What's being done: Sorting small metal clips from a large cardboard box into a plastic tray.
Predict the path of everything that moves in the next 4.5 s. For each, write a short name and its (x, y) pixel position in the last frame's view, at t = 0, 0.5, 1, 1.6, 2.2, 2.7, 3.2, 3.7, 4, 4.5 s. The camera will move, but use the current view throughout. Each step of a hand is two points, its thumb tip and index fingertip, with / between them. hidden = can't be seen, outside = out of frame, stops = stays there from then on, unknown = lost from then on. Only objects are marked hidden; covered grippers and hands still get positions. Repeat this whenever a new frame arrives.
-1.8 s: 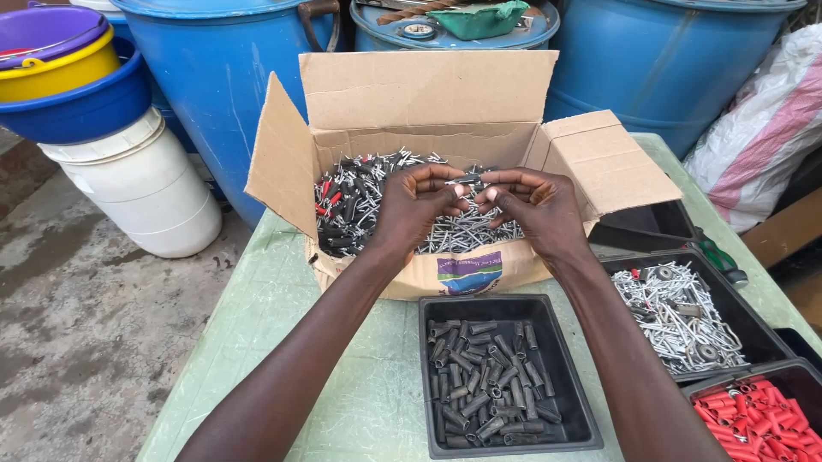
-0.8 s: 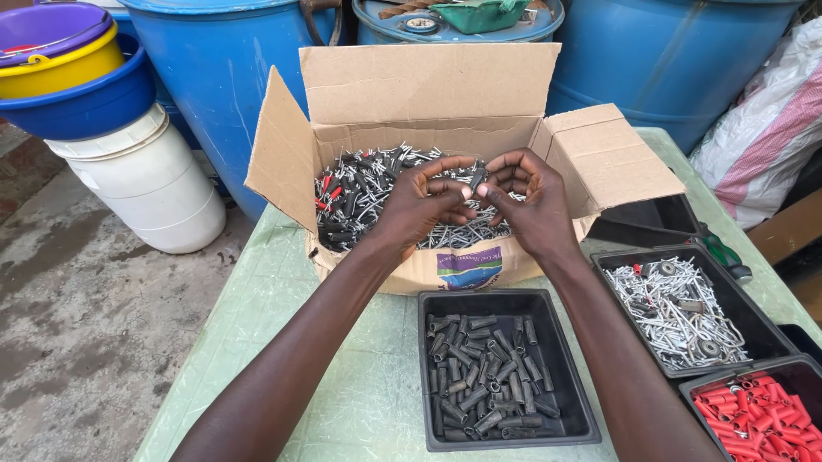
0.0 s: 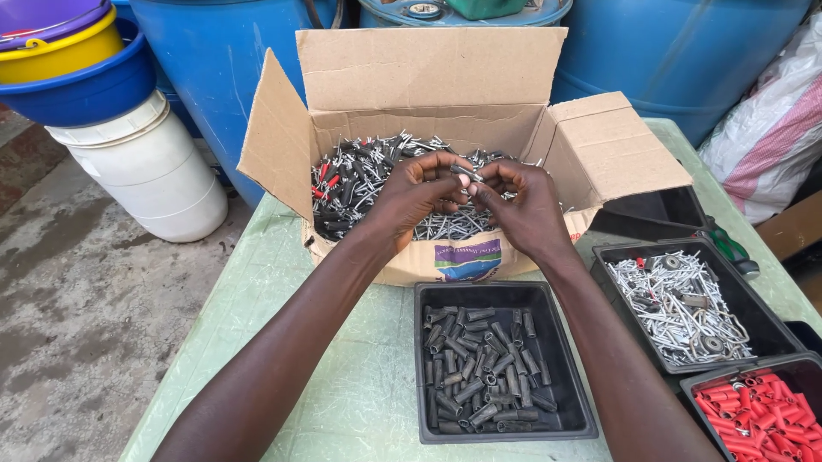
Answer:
black plastic sleeve: (465, 172) (464, 173) (465, 178) (465, 173) (463, 175) (462, 182) (446, 167) (449, 167) (454, 173) (451, 174)
bent metal clip: hidden hidden hidden hidden (481, 171) (476, 179) (518, 148) hidden hidden hidden
bent metal clip: hidden hidden hidden hidden hidden hidden hidden hidden (472, 175) (500, 159)
left hand: (468, 185)/(470, 167) (465, 177)/(465, 165) (469, 178)/(475, 166) (465, 172)/(474, 167) (471, 175)/(474, 166) (475, 184)/(473, 176) (458, 171)/(457, 157) (463, 169)/(464, 156) (475, 184)/(474, 166) (464, 179)/(468, 162)
right hand: (470, 189)/(468, 180) (474, 181)/(466, 179) (476, 180)/(466, 176) (475, 174)/(467, 173) (479, 173)/(474, 169) (476, 179)/(474, 172) (527, 156)/(527, 148) (498, 166)/(495, 152) (478, 174)/(473, 172) (511, 167)/(509, 160)

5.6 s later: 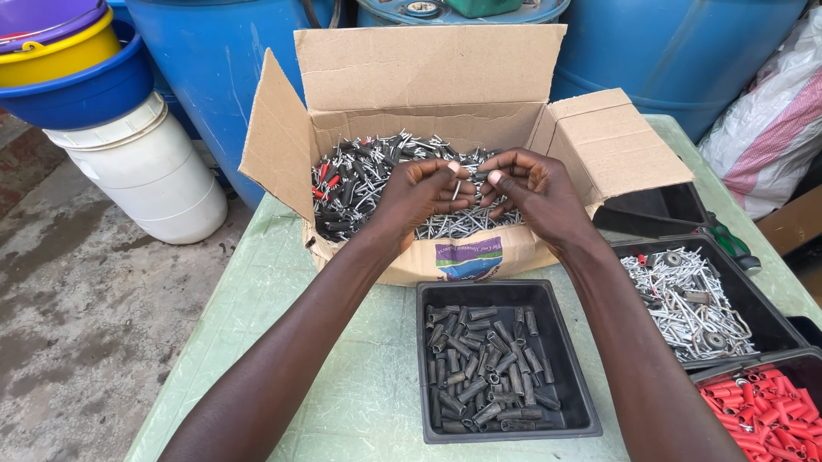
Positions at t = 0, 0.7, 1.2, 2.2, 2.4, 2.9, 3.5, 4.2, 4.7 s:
black plastic sleeve: (479, 177) (479, 181) (507, 164) hidden hidden hidden hidden hidden hidden
bent metal clip: (457, 186) (466, 190) (421, 149) hidden hidden hidden hidden hidden hidden
black plastic sleeve: hidden hidden hidden hidden hidden (458, 157) (481, 167) (464, 174) (465, 175)
left hand: (456, 172)/(468, 173) (460, 190)/(467, 166) (419, 157)/(418, 124) (403, 151)/(405, 132) (405, 151)/(406, 133) (452, 163)/(451, 143) (474, 176)/(477, 174) (461, 167)/(460, 164) (460, 165)/(462, 166)
right hand: (490, 178)/(480, 168) (484, 187)/(480, 171) (510, 173)/(500, 155) (449, 177)/(444, 170) (449, 172)/(442, 168) (462, 167)/(456, 155) (485, 168)/(484, 146) (464, 187)/(464, 165) (471, 178)/(468, 162)

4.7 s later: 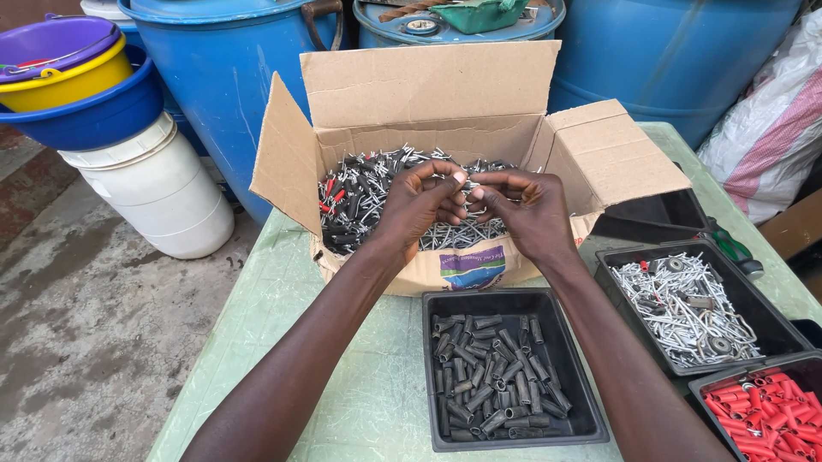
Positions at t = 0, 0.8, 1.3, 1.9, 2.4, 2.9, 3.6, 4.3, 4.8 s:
black plastic sleeve: (467, 186) (464, 184) (460, 179) (467, 190) (448, 177) (458, 175) (525, 293) hidden hidden
bent metal clip: hidden (483, 186) (490, 183) (479, 190) (513, 161) (494, 187) hidden hidden hidden
left hand: (462, 177)/(465, 178) (472, 190)/(473, 185) (467, 179)/(467, 192) (471, 192)/(472, 189) (455, 183)/(459, 173) (445, 177)/(456, 163) (439, 189)/(455, 192) (454, 176)/(462, 160) (458, 175)/(464, 154)
right hand: (473, 189)/(470, 173) (474, 198)/(470, 180) (486, 184)/(481, 180) (477, 196)/(473, 183) (504, 175)/(498, 162) (494, 190)/(478, 171) (506, 298)/(515, 320) (491, 184)/(478, 172) (478, 190)/(479, 182)

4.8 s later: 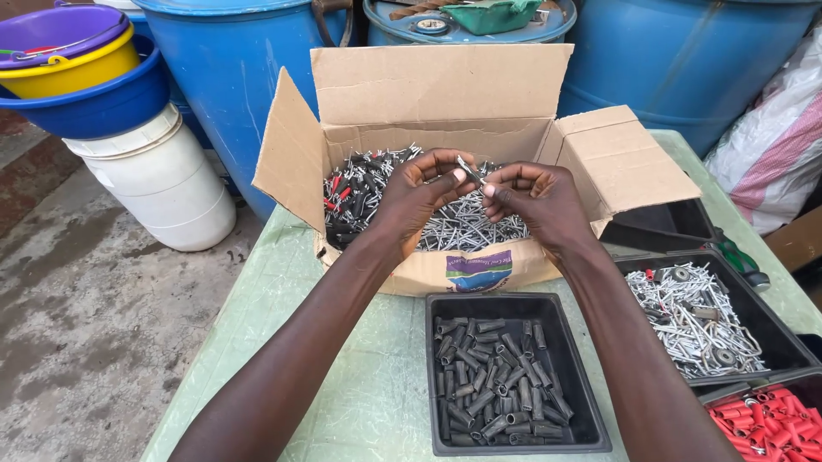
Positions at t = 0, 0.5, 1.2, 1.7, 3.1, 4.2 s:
black plastic sleeve: (470, 173) (470, 185) (480, 194) (472, 200) (480, 185) (483, 416)
bent metal clip: (462, 163) (466, 169) (487, 188) (512, 174) hidden hidden
left hand: (466, 176)/(473, 155) (474, 182)/(473, 166) (484, 205)/(477, 186) (482, 211)/(480, 189) (471, 185)/(469, 179) (459, 182)/(458, 173)
right hand: (485, 192)/(486, 184) (471, 201)/(476, 194) (485, 189)/(482, 185) (527, 158)/(516, 160) (475, 195)/(464, 177) outside/(479, 444)

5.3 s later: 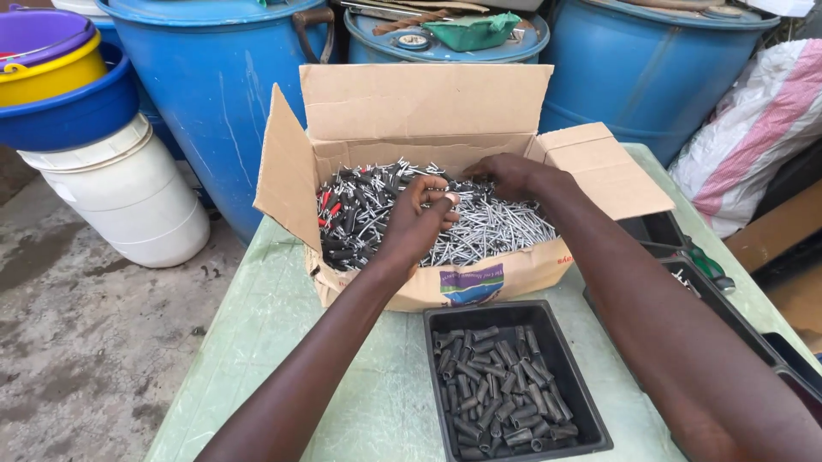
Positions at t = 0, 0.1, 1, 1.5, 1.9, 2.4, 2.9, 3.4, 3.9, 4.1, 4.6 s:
black plastic sleeve: hidden hidden hidden hidden hidden hidden hidden (471, 224) (470, 220) (485, 206) (493, 210)
bent metal clip: hidden hidden hidden hidden hidden hidden hidden hidden (474, 218) (494, 199) (498, 200)
left hand: (450, 197)/(446, 185) (448, 197)/(447, 185) (436, 193)/(436, 176) (422, 192)/(415, 164) (423, 193)/(419, 165) (419, 194)/(416, 163) (425, 193)/(434, 170) (470, 227)/(478, 217) (461, 219)/(473, 211) (477, 206)/(490, 202) (485, 223)/(493, 205)
right hand: (496, 190)/(464, 180) (499, 191)/(466, 180) (504, 218)/(484, 211) (467, 190)/(449, 177) (467, 195)/(455, 198) (450, 215)/(445, 194) (485, 226)/(460, 215) (486, 234)/(467, 228) (478, 230)/(469, 232) (492, 211)/(490, 214) (498, 192)/(499, 198)

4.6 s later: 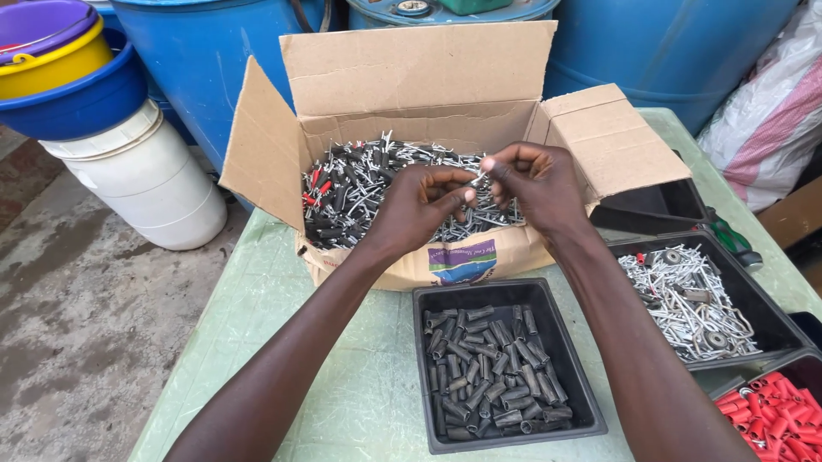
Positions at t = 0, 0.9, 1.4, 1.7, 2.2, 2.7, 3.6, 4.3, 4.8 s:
black plastic sleeve: (478, 182) (459, 187) (450, 187) (452, 171) (425, 150) (438, 163) (440, 161) hidden hidden
bent metal clip: (483, 172) (466, 178) (526, 163) (502, 182) (479, 175) (477, 181) (506, 165) hidden hidden
left hand: (469, 197)/(479, 177) (460, 193)/(469, 164) (452, 196)/(463, 171) (452, 183)/(460, 164) (425, 157)/(432, 144) (434, 160)/(444, 153) (437, 167)/(439, 152) (428, 163)/(428, 140) (436, 171)/(448, 155)
right hand: (482, 163)/(485, 169) (463, 176)/(458, 168) (530, 143)/(516, 145) (480, 159)/(475, 169) (448, 173)/(450, 163) (446, 181)/(444, 185) (507, 138)/(488, 149) (465, 153)/(448, 151) (491, 258)/(474, 253)

